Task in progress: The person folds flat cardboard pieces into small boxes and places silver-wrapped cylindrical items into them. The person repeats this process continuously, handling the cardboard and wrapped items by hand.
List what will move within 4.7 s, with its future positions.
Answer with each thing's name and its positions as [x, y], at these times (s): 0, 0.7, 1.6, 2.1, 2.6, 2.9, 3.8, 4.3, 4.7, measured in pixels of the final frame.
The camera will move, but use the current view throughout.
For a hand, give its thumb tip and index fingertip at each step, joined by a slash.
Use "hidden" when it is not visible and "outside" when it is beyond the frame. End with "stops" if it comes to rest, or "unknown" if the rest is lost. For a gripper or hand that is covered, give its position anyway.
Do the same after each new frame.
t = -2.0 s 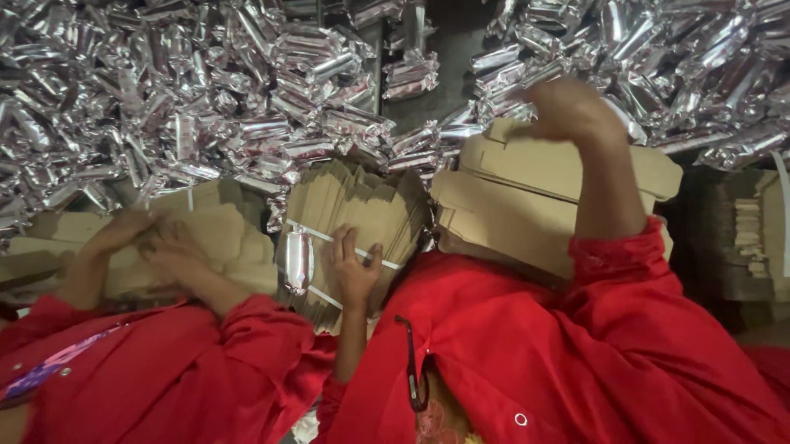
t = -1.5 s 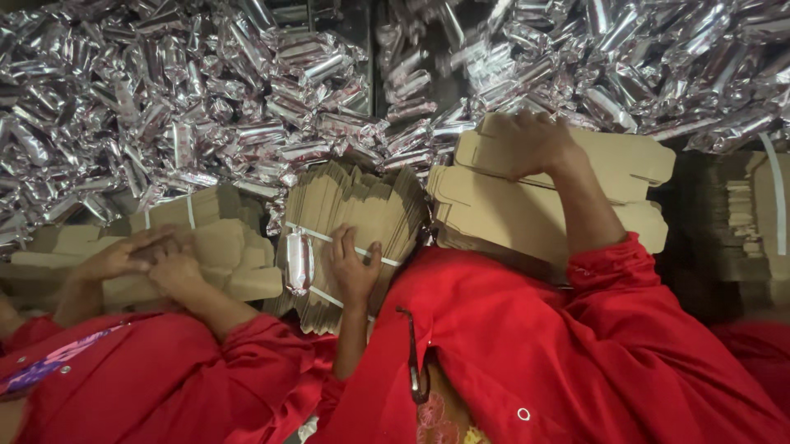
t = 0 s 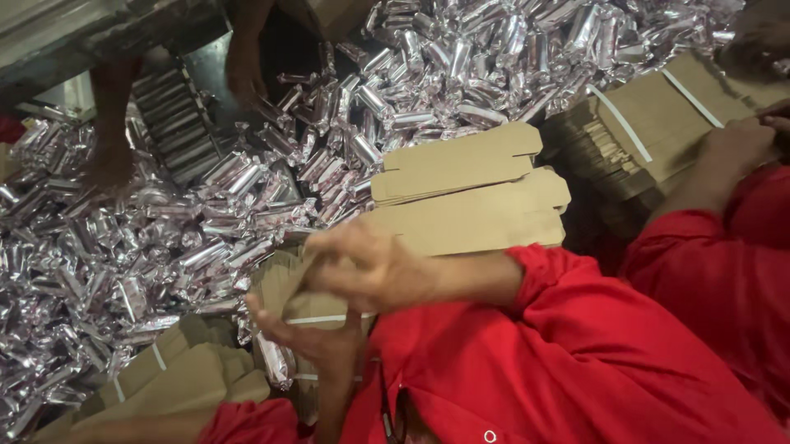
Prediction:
brown cardboard box: [315, 286] [309, 297] [238, 373] [254, 359] [242, 373] [248, 366] [285, 237] [305, 343] [269, 332]
left hand: [358, 279]/[267, 305] [303, 292]/[289, 284] [374, 315]/[318, 307] [374, 313]/[311, 307] [368, 317]/[299, 311] [366, 316]/[293, 312] [393, 332]/[308, 305] [395, 342]/[346, 300] [347, 321]/[306, 302]
right hand: [312, 290]/[301, 277] [311, 319]/[315, 294] [339, 311]/[301, 297] [333, 307]/[309, 290] [335, 312]/[303, 304] [335, 316]/[308, 305] [333, 92]/[340, 95] [340, 295]/[336, 297] [312, 236]/[288, 231]

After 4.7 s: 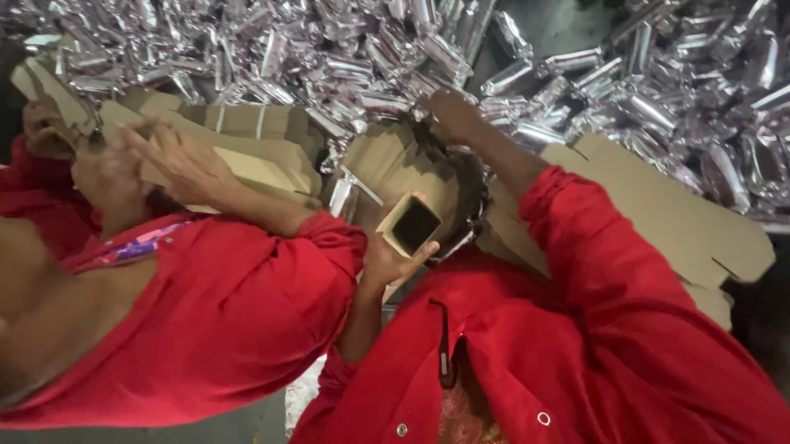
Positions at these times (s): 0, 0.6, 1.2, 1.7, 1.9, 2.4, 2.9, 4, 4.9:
brown cardboard box: [410, 227] [413, 224] [421, 219] [426, 198] [415, 202] [448, 211] [436, 211] [441, 204] [432, 210]
silver-wrapped rolls: hidden hidden [419, 86] [522, 117] [476, 199] [459, 252] [434, 215] [442, 201] hidden
left hand: [436, 245]/[416, 200] [435, 242]/[413, 193] [436, 241]/[419, 191] [434, 230]/[406, 175] [434, 234]/[414, 171] [461, 241]/[447, 183] [450, 240]/[441, 180] [454, 213]/[423, 183] [453, 211]/[404, 180]
right hand: [436, 128]/[422, 105] [428, 95]/[431, 86] [432, 112]/[423, 61] [526, 120]/[571, 37] [484, 211]/[483, 165] [476, 235]/[502, 253] [426, 235]/[430, 226] [458, 215]/[479, 168] [436, 222]/[423, 182]

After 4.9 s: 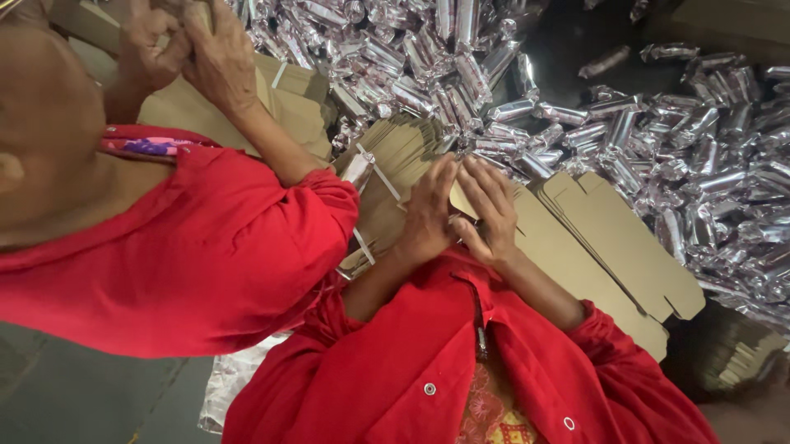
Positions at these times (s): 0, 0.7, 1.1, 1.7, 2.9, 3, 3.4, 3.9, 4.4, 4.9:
left hand: [470, 212]/[448, 165] [471, 210]/[426, 160] [473, 209]/[431, 157] [467, 213]/[439, 153] [435, 213]/[428, 191] [435, 213]/[429, 193] [434, 217]/[429, 196] [436, 221]/[433, 200] stops
right hand: [462, 212]/[465, 171] [466, 195]/[466, 168] [470, 197]/[471, 191] [456, 205]/[458, 181] unknown

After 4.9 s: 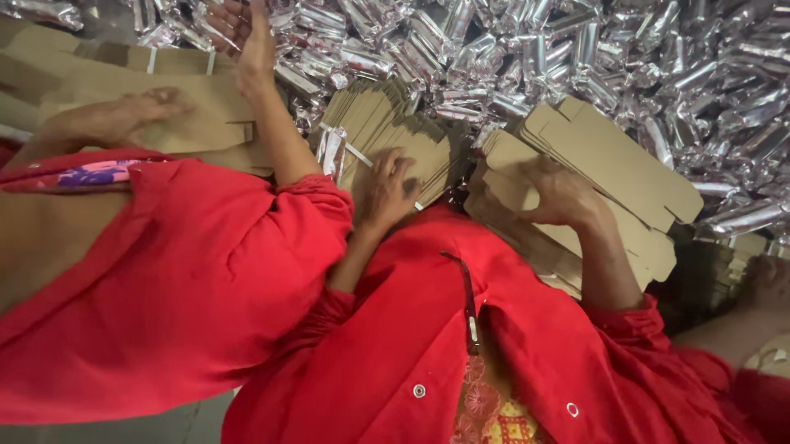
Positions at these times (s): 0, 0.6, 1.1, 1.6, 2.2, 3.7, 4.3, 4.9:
brown cardboard box: [574, 216] [563, 197] [423, 199] [434, 194] [426, 222] [740, 110] [711, 126] [638, 144]
left hand: [418, 182]/[411, 162] [425, 181]/[412, 156] [467, 180]/[391, 98] [459, 183]/[401, 122] [455, 200]/[429, 141] [469, 216]/[468, 164] [471, 209]/[463, 152] [459, 214]/[459, 142]
right hand: [519, 213]/[522, 165] [549, 171]/[549, 156] [493, 152]/[493, 134] [476, 165]/[486, 138] [463, 175]/[474, 135] [503, 186]/[487, 157] [479, 183]/[481, 149] [457, 199]/[468, 186]

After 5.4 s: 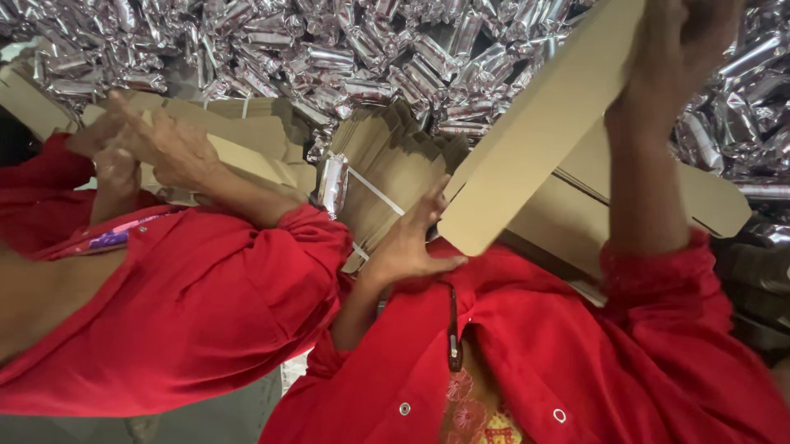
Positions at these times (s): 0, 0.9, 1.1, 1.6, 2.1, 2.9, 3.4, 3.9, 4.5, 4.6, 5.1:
brown cardboard box: [543, 121] [422, 200] [431, 197] [436, 183] [421, 173] [444, 158] [451, 166] [456, 157] [449, 160] stops
silver-wrapped rolls: hidden hidden hidden [443, 28] [446, 39] [478, 140] [488, 159] [523, 148] [461, 143] [454, 147] [447, 147]
left hand: [466, 256]/[442, 170] [445, 224]/[419, 169] [448, 223]/[430, 166] [450, 215]/[434, 159] [437, 202]/[416, 147] [459, 194]/[432, 137] [469, 189]/[452, 124] [467, 187]/[454, 133] stops
right hand: [642, 12]/[652, 6] [477, 84]/[457, 78] [479, 70]/[461, 61] [441, 68]/[417, 27] [439, 42]/[431, 19] [489, 158]/[524, 140] [494, 171]/[519, 146] [549, 108]/[556, 116] [450, 158]/[481, 138] [449, 167]/[474, 142] [460, 188]/[454, 170]

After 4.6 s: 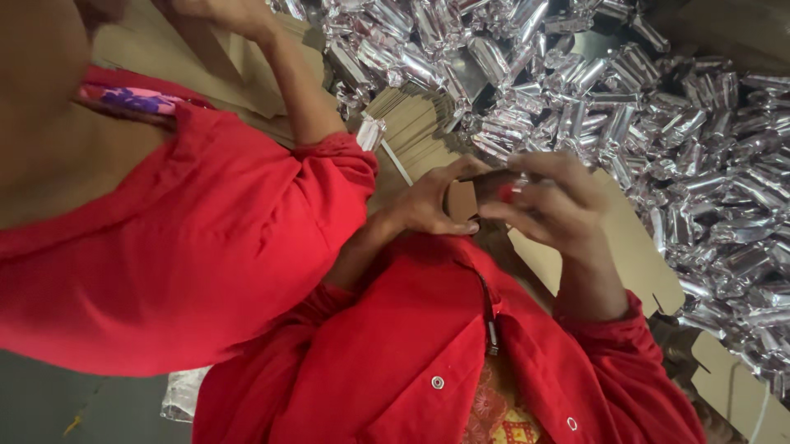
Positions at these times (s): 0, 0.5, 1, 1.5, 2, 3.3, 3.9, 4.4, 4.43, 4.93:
brown cardboard box: [473, 197] [473, 194] [492, 180] [490, 182] [490, 187] [481, 182] [484, 180] [474, 178] [477, 179] hidden
silver-wrapped rolls: [504, 191] [482, 184] [485, 181] [488, 179] hidden hidden hidden hidden hidden hidden
left hand: [477, 229]/[492, 173] [473, 227]/[487, 172] [487, 215]/[482, 182] [480, 203]/[481, 178] [488, 214]/[482, 156] [486, 207]/[474, 142] [482, 211]/[478, 143] [461, 212]/[448, 154] [456, 209]/[444, 157] [426, 200]/[422, 175]
right hand: [495, 207]/[528, 197] [475, 226]/[482, 208] [472, 214]/[480, 196] [529, 186]/[529, 156] [497, 191]/[495, 155] [483, 189]/[491, 178] [472, 194]/[481, 180] [487, 194]/[503, 175] [494, 191]/[511, 173] outside

